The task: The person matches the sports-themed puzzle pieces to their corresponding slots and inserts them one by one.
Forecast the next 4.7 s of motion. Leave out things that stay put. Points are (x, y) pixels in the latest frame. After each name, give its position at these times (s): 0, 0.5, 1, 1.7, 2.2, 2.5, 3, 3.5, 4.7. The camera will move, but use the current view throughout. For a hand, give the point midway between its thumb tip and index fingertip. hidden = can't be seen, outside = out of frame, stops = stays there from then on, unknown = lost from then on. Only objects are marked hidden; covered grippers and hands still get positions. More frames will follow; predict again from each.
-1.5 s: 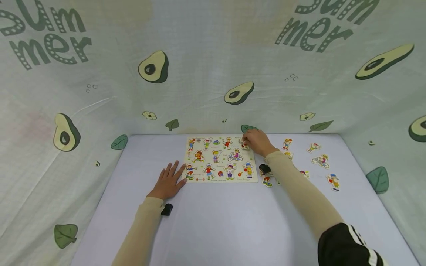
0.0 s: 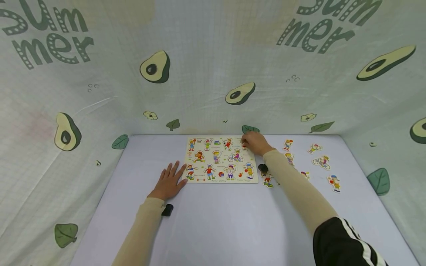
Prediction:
right hand: (244, 144) (244, 145) (246, 143) (275, 148) (297, 163) (307, 173) (314, 195) (314, 209) (315, 207)

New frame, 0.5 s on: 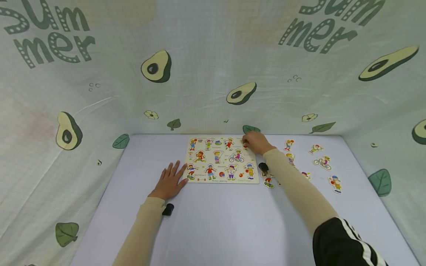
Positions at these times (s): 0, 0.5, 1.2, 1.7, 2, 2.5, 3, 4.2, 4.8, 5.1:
soccer player puzzle piece: (312, 205) (312, 205) (312, 205) (312, 205) (312, 205) (312, 205) (312, 205) (312, 206) (299, 191) (283, 178)
right hand: (245, 145) (247, 143) (276, 148) (298, 163) (308, 173) (315, 195) (315, 210) (316, 207) (303, 191) (287, 177)

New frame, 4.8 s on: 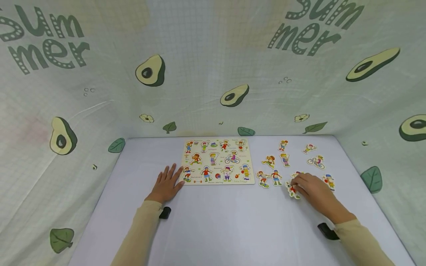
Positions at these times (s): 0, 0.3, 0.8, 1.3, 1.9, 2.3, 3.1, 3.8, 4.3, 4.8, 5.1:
soccer player puzzle piece: (292, 190) (276, 177) (254, 162) (242, 152) (233, 148) (228, 147) stops
right hand: (297, 190) (281, 177) (256, 160) (243, 151) (234, 146) (230, 145) (225, 144) (224, 145) (228, 144) (247, 148) (261, 152)

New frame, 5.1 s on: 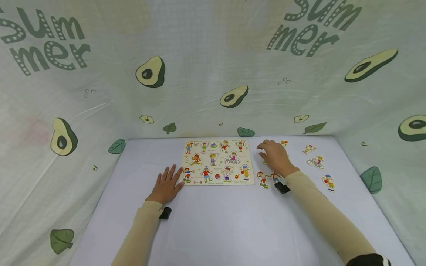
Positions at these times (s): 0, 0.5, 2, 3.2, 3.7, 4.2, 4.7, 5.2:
puzzle piece of skater with blue helmet and trousers: (276, 177) (276, 177) (276, 177) (274, 175) (256, 173) (238, 174) (223, 174) (211, 173)
right hand: (261, 152) (281, 162) (278, 180) (277, 175) (256, 172) (238, 174) (222, 174) (210, 174)

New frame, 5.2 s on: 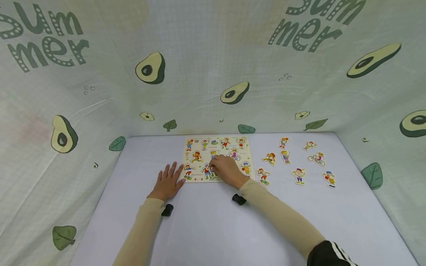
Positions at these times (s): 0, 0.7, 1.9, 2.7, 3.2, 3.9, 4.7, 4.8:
skateboarder puzzle piece: (264, 177) (264, 177) (264, 177) (264, 177) (264, 177) (263, 176) (246, 173) (241, 173)
right hand: (211, 171) (205, 172) (217, 172) (259, 172) (265, 176) (265, 175) (247, 171) (242, 171)

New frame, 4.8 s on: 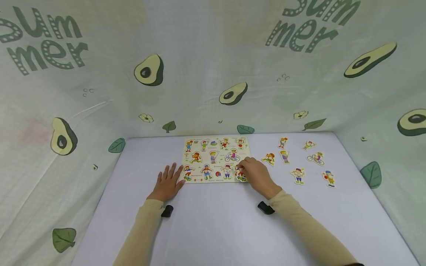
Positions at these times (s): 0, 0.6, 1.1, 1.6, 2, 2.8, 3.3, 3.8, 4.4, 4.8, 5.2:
skateboarder puzzle piece: (240, 173) (213, 173) (197, 173) (190, 173) stops
right hand: (241, 171) (212, 173) (196, 171) (189, 171) (189, 171) (188, 171) (202, 170) (234, 167) (276, 168) (296, 172) (302, 175)

